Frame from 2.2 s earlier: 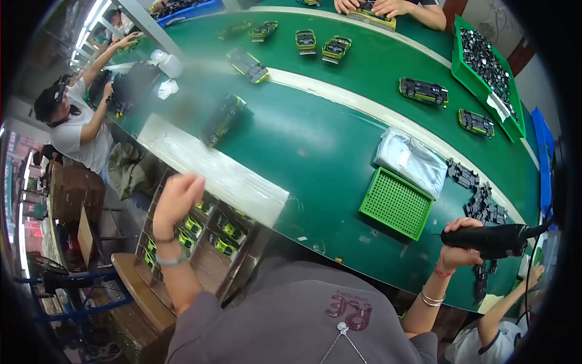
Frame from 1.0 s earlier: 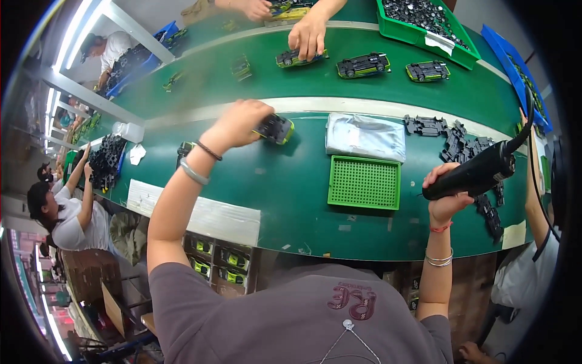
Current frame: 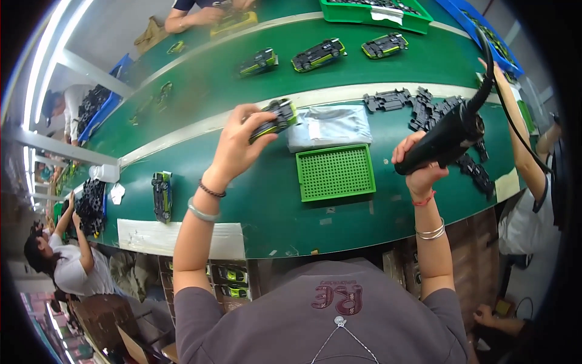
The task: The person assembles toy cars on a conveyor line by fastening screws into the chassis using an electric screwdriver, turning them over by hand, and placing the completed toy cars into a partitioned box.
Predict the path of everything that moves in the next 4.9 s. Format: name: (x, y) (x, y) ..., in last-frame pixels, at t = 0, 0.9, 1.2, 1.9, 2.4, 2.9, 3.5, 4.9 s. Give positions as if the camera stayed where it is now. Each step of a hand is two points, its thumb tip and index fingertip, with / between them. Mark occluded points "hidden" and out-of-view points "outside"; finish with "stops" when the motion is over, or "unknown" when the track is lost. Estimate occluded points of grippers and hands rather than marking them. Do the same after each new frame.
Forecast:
black electric screwdriver: (441, 141) (447, 162) (441, 167) (447, 184) (438, 181) (466, 147) (409, 66) (444, 172)
lime green and black toy car: (271, 121) (333, 122) (334, 122) (333, 122) (334, 122) (335, 122) (334, 122) hidden
left hand: (272, 137)/(273, 117) (324, 137)/(341, 123) stops
right hand: (451, 177)/(407, 146) (460, 212)/(391, 161) (451, 217)/(389, 164) (444, 243)/(391, 169) (434, 231)/(381, 171) (486, 204)/(412, 140) (425, 93)/(368, 76) (454, 219)/(393, 166)

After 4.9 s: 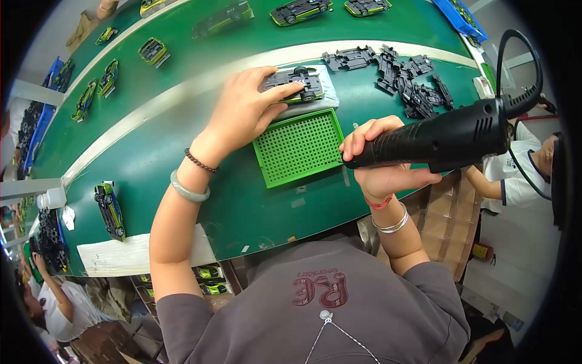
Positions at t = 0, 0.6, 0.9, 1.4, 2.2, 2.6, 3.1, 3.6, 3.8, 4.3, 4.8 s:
black electric screwdriver: (432, 138) (420, 133) (454, 84) outside outside (447, 97) (437, 97) (437, 99) (435, 98) (438, 95) (383, 108)
lime green and black toy car: hidden (289, 87) (273, 90) (256, 96) (207, 74) (140, 77) (215, 46) (240, 39) (164, 73) (191, 58) (177, 53)
right hand: (445, 187)/(372, 134) (432, 179)/(355, 132) (492, 161)/(382, 60) (301, 23)/(233, 44) (457, 59)/(343, 12) (450, 131)/(401, 97) (438, 130)/(390, 99) (441, 128)/(393, 99) (441, 130)/(393, 99) (442, 127)/(396, 97) (385, 128)/(405, 128)

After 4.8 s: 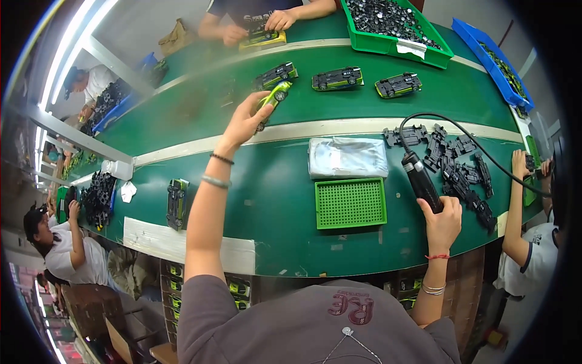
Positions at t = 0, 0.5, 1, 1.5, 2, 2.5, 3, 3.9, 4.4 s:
black electric screwdriver: (422, 182) (428, 194) (428, 194) (428, 194) (428, 194) (428, 194) (418, 184) (454, 182) (460, 207)
lime green and black toy car: (271, 103) (341, 160) (334, 153) (335, 154) (298, 162) (207, 198) (201, 196) stops
lime green and black toy car: (337, 79) (337, 79) (337, 79) (337, 79) (337, 79) (337, 79) (337, 79) (352, 155) (353, 155)
left hand: (271, 107)/(271, 98) (332, 142)/(344, 135) (317, 136)/(342, 135) (294, 125)/(341, 133) (274, 139)/(307, 141) (218, 203)/(206, 186) (339, 109)/(339, 88) (335, 170)/(348, 150) (339, 168)/(351, 149)
right hand: (423, 200)/(440, 202) (349, 150)/(341, 137) (357, 160)/(374, 126) (369, 205)/(371, 155) (423, 167)/(402, 153) (406, 185)/(406, 171) (420, 204)/(435, 190) (444, 212)/(432, 169) (466, 252)/(432, 185)

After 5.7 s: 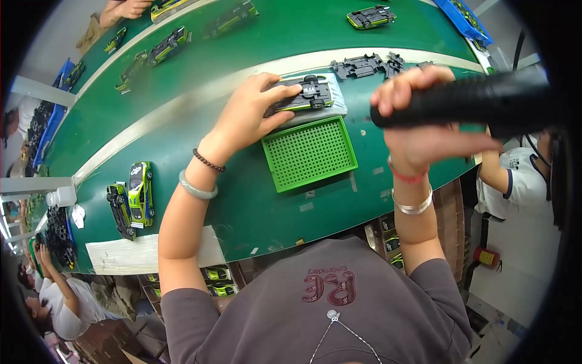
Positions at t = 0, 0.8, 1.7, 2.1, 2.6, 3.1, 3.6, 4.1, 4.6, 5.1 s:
black electric screwdriver: (468, 102) (370, 26) (433, 145) (424, 146) (445, 81) (281, 10) (391, 67) (432, 159) (419, 145) (314, 8)
lime green and black toy car: (299, 95) (299, 95) (300, 94) (301, 94) (286, 97) (271, 100) (279, 98) (290, 96) (290, 95) (279, 98)
left hand: (288, 115)/(298, 90) (287, 114)/(298, 90) (288, 114)/(300, 89) (287, 115)/(299, 88) (263, 121)/(258, 76) (267, 123)/(265, 82) (264, 121)/(257, 86) (261, 122)/(255, 88) (263, 120)/(257, 86) (269, 121)/(261, 84)
right hand: (492, 163)/(415, 79) (394, 37)/(331, 46) (449, 193)/(377, 139) (438, 190)/(367, 141) (493, 145)/(374, 68) (311, 32)/(243, 51) (463, 132)/(318, 65) (447, 207)/(381, 144) (436, 189)/(362, 140) (387, 45)/(256, 39)

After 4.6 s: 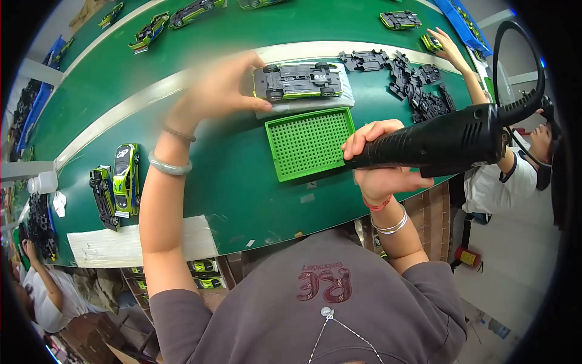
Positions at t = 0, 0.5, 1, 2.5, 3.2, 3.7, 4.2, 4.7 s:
black electric screwdriver: (429, 144) outside outside (239, 15) (275, 3) (276, 5) (447, 43) (450, 114)
green perforated screw tray: (311, 144) (311, 144) (311, 144) (395, 125) (473, 119) (483, 118) stops
lime green and black toy car: (297, 81) (286, 83) (286, 85) (304, 82) (304, 82) (304, 82) (284, 74) (184, 43)
left hand: (265, 105)/(261, 69) (272, 107)/(266, 67) (271, 109)/(272, 64) (250, 50)/(248, 13) (283, 50)/(272, 20) (229, 33)/(252, 9) (261, 94)/(253, 53) (194, 52)/(199, 28)
right hand: (442, 188)/(373, 133) (432, 47)/(281, 14) (320, 19)/(254, 38) (412, 133)/(413, 140) (478, 135)/(474, 146) (241, 63)/(258, 20) (395, 52)/(391, 39) (448, 134)/(420, 99)

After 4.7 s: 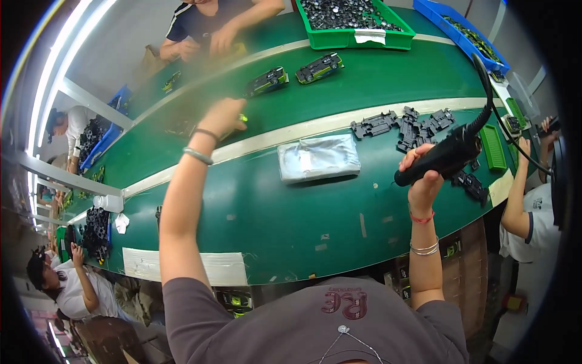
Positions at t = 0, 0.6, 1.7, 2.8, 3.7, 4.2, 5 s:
black electric screwdriver: (441, 158) (441, 166) (435, 162) (427, 145) (444, 124) (439, 142) (439, 148)
lime green and black toy car: (233, 120) (366, 86) (352, 89) (243, 339) hidden hidden hidden
left hand: (242, 126)/(244, 105) (358, 91)/(360, 84) (350, 102)/(345, 89) (243, 338)/(243, 344) outside (151, 292)/(146, 289) (169, 236)/(173, 214)
right hand: (434, 179)/(417, 151) (432, 186)/(415, 158) (432, 186)/(414, 152) (434, 147)/(416, 126) (456, 121)/(428, 115) (458, 164)/(420, 136) (454, 166)/(420, 145)

